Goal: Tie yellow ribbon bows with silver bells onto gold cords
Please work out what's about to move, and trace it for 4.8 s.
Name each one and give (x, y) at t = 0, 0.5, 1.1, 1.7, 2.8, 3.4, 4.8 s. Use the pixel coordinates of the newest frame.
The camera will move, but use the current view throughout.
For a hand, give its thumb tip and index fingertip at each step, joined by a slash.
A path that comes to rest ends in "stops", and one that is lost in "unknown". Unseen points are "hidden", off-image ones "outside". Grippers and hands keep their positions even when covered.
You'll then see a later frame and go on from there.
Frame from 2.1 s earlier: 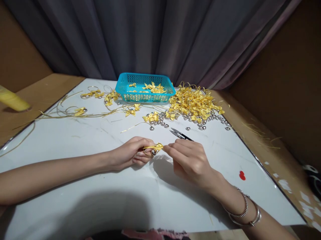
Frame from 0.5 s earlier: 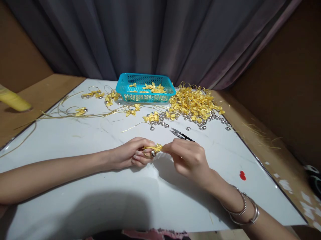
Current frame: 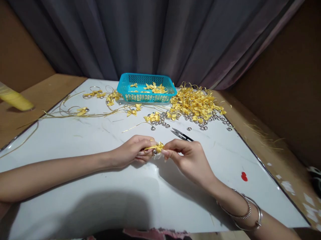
yellow ribbon bow with silver bell and gold cord: (157, 148) (159, 149) (158, 148) (158, 148) (154, 140) (157, 143) (155, 139)
left hand: (156, 144)/(146, 151) (157, 144)/(147, 154) (157, 145)/(148, 155) (157, 146)/(148, 156) (153, 137)/(145, 148) (155, 141)/(146, 150) (151, 138)/(144, 148)
right hand: (164, 150)/(163, 157) (166, 151)/(163, 158) (164, 150)/(161, 157) (166, 151)/(161, 156) (160, 144)/(157, 142) (164, 144)/(166, 151) (161, 139)/(164, 137)

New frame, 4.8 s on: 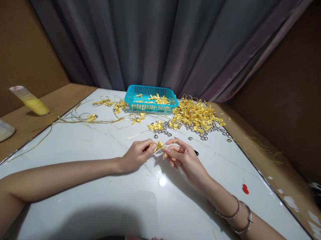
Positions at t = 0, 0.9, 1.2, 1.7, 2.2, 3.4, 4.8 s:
yellow ribbon bow with silver bell and gold cord: (159, 147) (159, 151) (158, 156) (159, 158) (160, 160) (160, 165) (162, 163)
left hand: (155, 145)/(148, 154) (158, 148)/(150, 157) (157, 155)/(151, 161) (160, 152)/(151, 159) (161, 158)/(151, 164) (160, 162)/(149, 168) (158, 164)/(150, 170)
right hand: (165, 147)/(167, 145) (165, 149)/(168, 152) (159, 152)/(165, 157) (160, 150)/(167, 159) (173, 130)/(175, 141) (163, 167)/(162, 169) (163, 159)/(164, 157)

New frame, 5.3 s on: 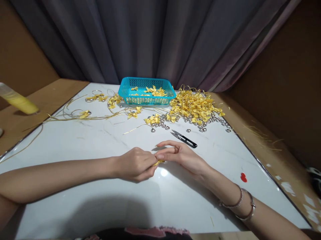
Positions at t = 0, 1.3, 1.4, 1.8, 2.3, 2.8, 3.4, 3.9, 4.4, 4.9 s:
yellow ribbon bow with silver bell and gold cord: (159, 161) (159, 151) (159, 152) (159, 151) (153, 136) (153, 139) (153, 143) (153, 138) (152, 134) (151, 133)
left hand: (155, 164)/(151, 171) (156, 156)/(149, 163) (156, 155)/(149, 162) (157, 149)/(153, 158) (152, 136)/(149, 145) (152, 140)/(150, 147) (153, 141)/(149, 150) (151, 137)/(145, 146) (149, 134)/(144, 143) (149, 133)/(141, 142)
right hand: (159, 158)/(157, 147) (164, 152)/(161, 147) (162, 154)/(160, 151) (162, 152)/(163, 150) (156, 137)/(157, 134) (157, 140)/(157, 138) (156, 143)/(157, 141) (166, 128)/(165, 126) (153, 142)/(156, 145) (155, 141)/(153, 141)

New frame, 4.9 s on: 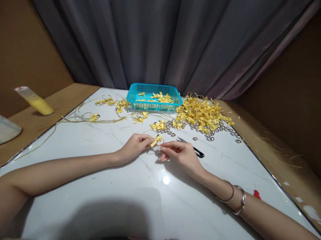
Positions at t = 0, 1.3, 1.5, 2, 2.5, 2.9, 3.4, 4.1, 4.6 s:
yellow ribbon bow with silver bell and gold cord: (157, 140) (158, 142) (158, 142) (158, 144) stops
left hand: (155, 140)/(147, 148) (156, 140)/(150, 146) (156, 139)/(150, 145) (156, 141)/(152, 147) (156, 141)/(153, 148) (157, 144)/(153, 153) stops
right hand: (160, 148)/(159, 148) (160, 148)/(158, 150) (160, 150)/(157, 150) (161, 150)/(157, 153) (162, 150)/(161, 155) (161, 151)/(163, 157) stops

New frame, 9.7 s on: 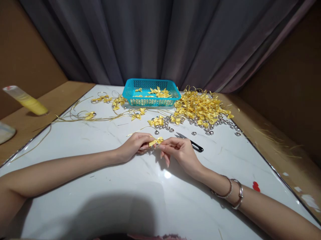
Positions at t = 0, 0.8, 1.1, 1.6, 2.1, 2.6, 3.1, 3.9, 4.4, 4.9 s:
yellow ribbon bow with silver bell and gold cord: (156, 141) (157, 139) (158, 139) (157, 139) (156, 140) (156, 148) (158, 156) (158, 157) (160, 161) (161, 161)
left hand: (155, 140)/(149, 147) (155, 136)/(150, 145) (156, 139)/(150, 144) (154, 137)/(149, 146) (156, 139)/(152, 149) (157, 145)/(153, 153) (159, 154)/(151, 160) (159, 151)/(155, 158) (162, 157)/(154, 165) (160, 157)/(151, 164)
right hand: (159, 145)/(160, 152) (159, 143)/(158, 148) (160, 144)/(157, 147) (159, 146)/(156, 148) (159, 145)/(155, 148) (160, 138)/(161, 133) (158, 142)/(162, 130) (157, 147)/(160, 129) (166, 133)/(174, 119) (164, 140)/(166, 134)

